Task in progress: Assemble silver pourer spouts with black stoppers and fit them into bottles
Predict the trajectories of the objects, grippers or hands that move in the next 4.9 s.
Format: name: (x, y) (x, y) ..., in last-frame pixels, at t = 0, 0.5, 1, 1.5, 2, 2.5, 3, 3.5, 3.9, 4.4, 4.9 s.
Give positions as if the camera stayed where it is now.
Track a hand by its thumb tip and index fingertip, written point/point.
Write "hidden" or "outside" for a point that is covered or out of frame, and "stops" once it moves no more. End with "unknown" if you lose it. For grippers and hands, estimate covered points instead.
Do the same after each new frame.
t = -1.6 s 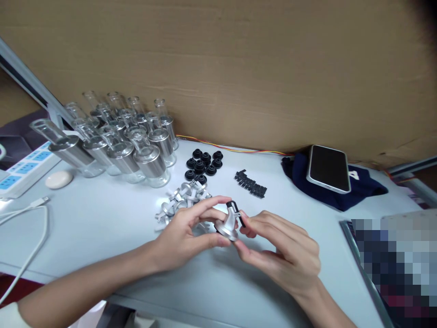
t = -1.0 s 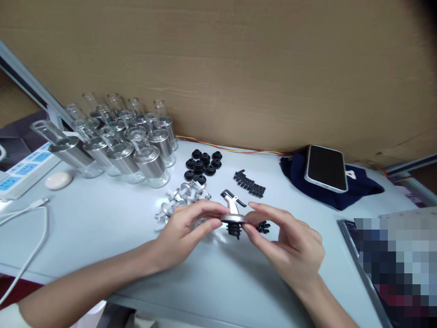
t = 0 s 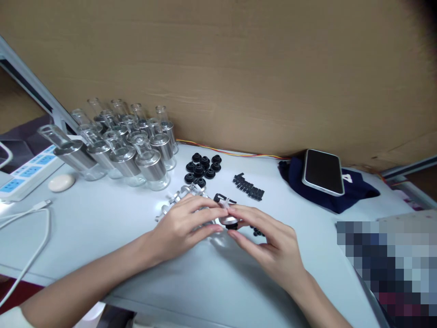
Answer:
silver pourer spout with black lever and stopper: (228, 217) (239, 211) (260, 208) (289, 205) (301, 214) (289, 224) (282, 221) (279, 222) (278, 226) (274, 233) (268, 235)
glass bottle with steel sleeve: (151, 165) (152, 165) (138, 164) (257, 270) (258, 247) (253, 235) (252, 235) (251, 236) (245, 241) (242, 240) (239, 241)
left hand: (216, 224)/(231, 214) (151, 146)/(133, 125) (128, 147)/(104, 134) (287, 270)/(282, 258) (278, 259)/(296, 202) (280, 257)/(304, 218) (277, 262)/(294, 225) (278, 258)/(276, 230) (274, 259)/(275, 239) (261, 259)/(277, 236) (263, 252)/(261, 238)
right hand: (233, 228)/(225, 212) (242, 221)/(242, 213) (260, 220)/(262, 208) (278, 223)/(294, 195) (271, 251)/(337, 213) (266, 247)/(301, 218) (275, 239)/(284, 214) (276, 242)/(280, 219) (270, 241)/(281, 229) (267, 245)/(276, 241) (265, 247)/(281, 246)

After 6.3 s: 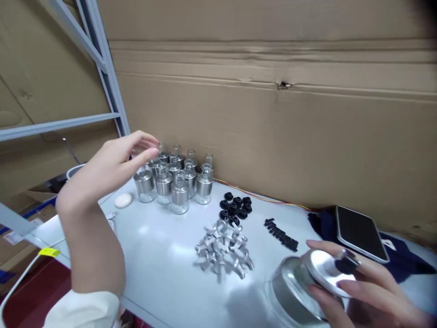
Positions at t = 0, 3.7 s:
silver pourer spout with black lever and stopper: (329, 269) (144, 160)
glass bottle with steel sleeve: (297, 290) (148, 180)
left hand: (160, 151)/(159, 150) (141, 147)/(153, 152)

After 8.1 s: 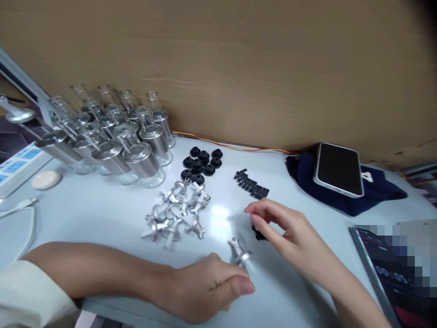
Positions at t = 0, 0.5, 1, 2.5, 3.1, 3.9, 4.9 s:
silver pourer spout: (240, 254) (237, 243) (240, 226) (229, 232) (230, 231) (232, 236) (240, 247)
small black spout cap: hidden hidden hidden hidden (267, 220) (250, 228) (260, 238)
left hand: (255, 280)/(223, 298) (251, 270)/(241, 282) (236, 220)/(235, 251) (226, 228)/(225, 244) (226, 231)/(230, 244) (233, 228)/(223, 256) (234, 235)/(233, 256)
right hand: (253, 217)/(247, 219) (249, 246)/(247, 253) (246, 235)/(250, 237) (278, 228)/(272, 228) (265, 224)/(269, 222) (248, 231)/(244, 227) (260, 237)/(238, 236)

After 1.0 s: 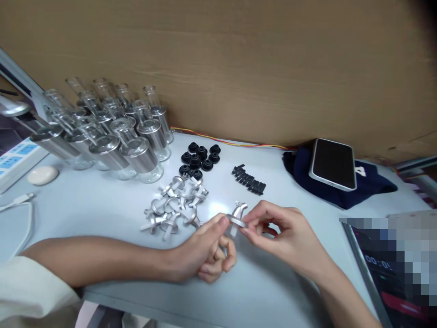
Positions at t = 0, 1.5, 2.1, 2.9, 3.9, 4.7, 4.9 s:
silver pourer spout: (236, 219) (226, 224) (226, 223) (229, 228) (236, 237) (237, 227) (239, 230)
small black spout cap: hidden hidden (262, 212) (246, 220) (255, 229) (251, 216) hidden
left hand: (233, 213)/(232, 242) (223, 221)/(222, 236) (224, 224)/(227, 236) (230, 220)/(220, 247) (230, 226)/(230, 248) (232, 222)/(227, 251) (238, 230)/(237, 247)
right hand: (242, 227)/(246, 229) (274, 221)/(268, 220) (261, 216)/(264, 214) (244, 223)/(240, 219) (255, 227)/(234, 227) (252, 223)/(235, 213) (248, 210)/(242, 217)

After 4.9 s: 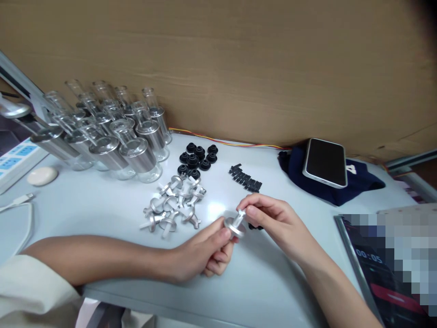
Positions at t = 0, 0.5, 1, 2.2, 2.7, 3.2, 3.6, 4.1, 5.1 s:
silver pourer spout: (235, 225) (251, 219) (257, 211) (248, 207) (249, 214) (248, 219) (247, 220) (240, 217) (232, 210)
black ribbed stopper: hidden hidden (190, 158) (233, 201) (234, 208) (234, 215) (233, 217) (228, 215) (226, 214)
left hand: (234, 225)/(234, 243) (257, 283)/(236, 292) (189, 158)/(188, 150) (228, 203)/(231, 197) (231, 214)/(233, 203) (232, 219)/(233, 211) (235, 221)/(231, 216) (232, 224)/(228, 216) (236, 227)/(212, 212)
right hand: (243, 206)/(238, 214) (249, 210)/(248, 216) (259, 202)/(256, 208) (247, 213)/(253, 207) (246, 219)/(255, 219) (246, 224)/(254, 224) (245, 225)/(252, 224) (240, 221)/(247, 225) (232, 219)/(222, 208)

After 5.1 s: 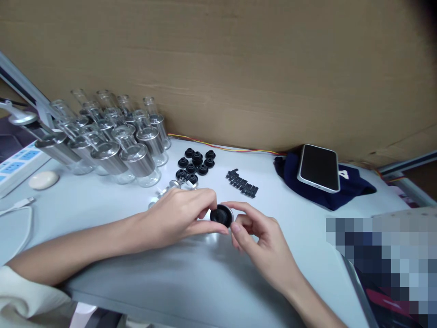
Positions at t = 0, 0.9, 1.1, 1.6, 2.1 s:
silver pourer spout: (226, 213) (226, 222) (223, 226) stops
black ribbed stopper: (221, 217) (226, 230) (223, 234) stops
left hand: (229, 229)/(207, 216) (225, 232)/(222, 217) (219, 239)/(222, 223) (215, 247)/(222, 225) (217, 247)/(222, 224)
right hand: (227, 223)/(217, 211) (224, 233)/(214, 226) (222, 244)/(213, 228) (219, 248)/(217, 237) (224, 245)/(219, 235)

